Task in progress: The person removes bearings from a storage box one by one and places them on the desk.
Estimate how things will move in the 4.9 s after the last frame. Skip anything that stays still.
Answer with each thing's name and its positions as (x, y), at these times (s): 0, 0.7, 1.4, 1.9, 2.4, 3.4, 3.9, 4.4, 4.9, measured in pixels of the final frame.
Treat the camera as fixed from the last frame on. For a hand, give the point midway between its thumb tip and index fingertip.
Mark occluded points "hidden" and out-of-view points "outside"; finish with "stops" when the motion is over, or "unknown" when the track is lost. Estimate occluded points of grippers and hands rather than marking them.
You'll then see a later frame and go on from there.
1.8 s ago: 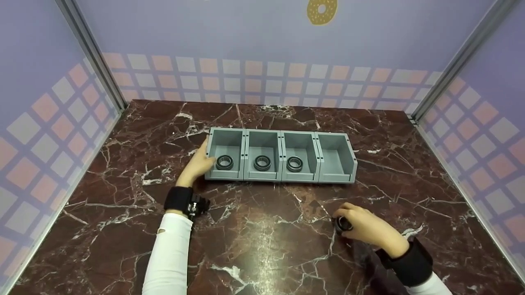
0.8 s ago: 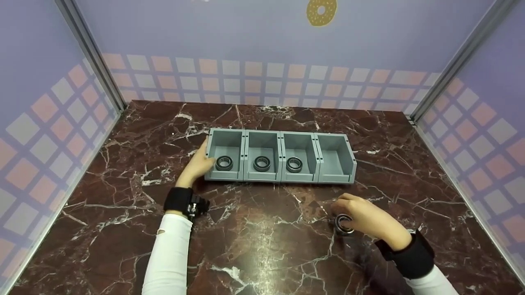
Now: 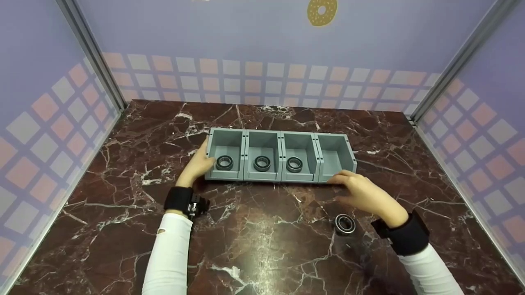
right hand: (330, 187) (319, 166) (305, 151) (297, 147) (288, 150) (286, 159) (290, 162) stops

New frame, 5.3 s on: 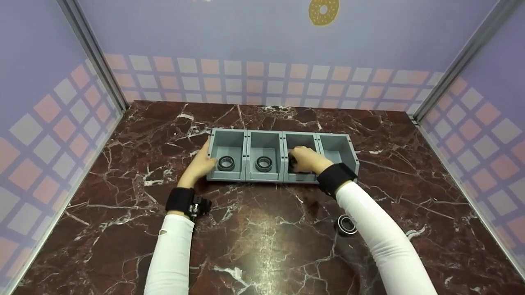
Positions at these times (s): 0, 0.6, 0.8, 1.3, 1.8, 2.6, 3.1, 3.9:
black ring bearing: (293, 162) (293, 162) (293, 162) (294, 160) (297, 158) (301, 158) (302, 161) (305, 171)

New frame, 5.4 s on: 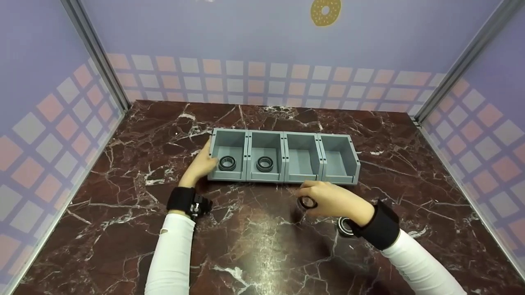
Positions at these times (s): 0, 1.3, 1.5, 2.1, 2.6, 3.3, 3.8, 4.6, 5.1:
black ring bearing: (308, 202) (306, 217) (306, 219) (306, 223) stops
right hand: (300, 202) (301, 218) (300, 219) (298, 222) (298, 224) (298, 224) (299, 225) (298, 222) (298, 210)

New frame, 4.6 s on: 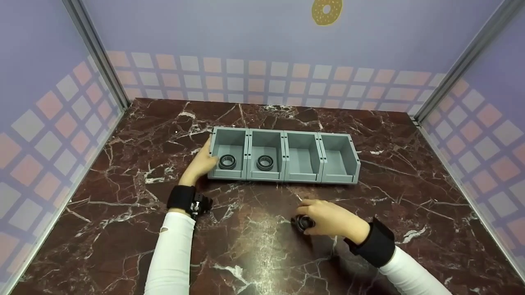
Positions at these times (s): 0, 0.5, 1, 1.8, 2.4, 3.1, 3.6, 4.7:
right hand: (298, 221) (298, 209) (311, 181) (329, 161) (341, 154) (349, 152) stops

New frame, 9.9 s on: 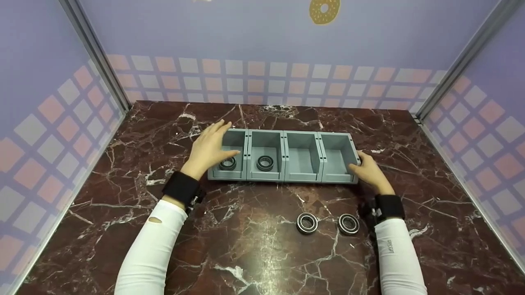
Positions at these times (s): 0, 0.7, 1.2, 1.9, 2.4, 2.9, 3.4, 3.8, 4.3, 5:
left hand: (232, 134) (252, 138) (268, 144) (275, 154) (273, 157) (269, 161) stops

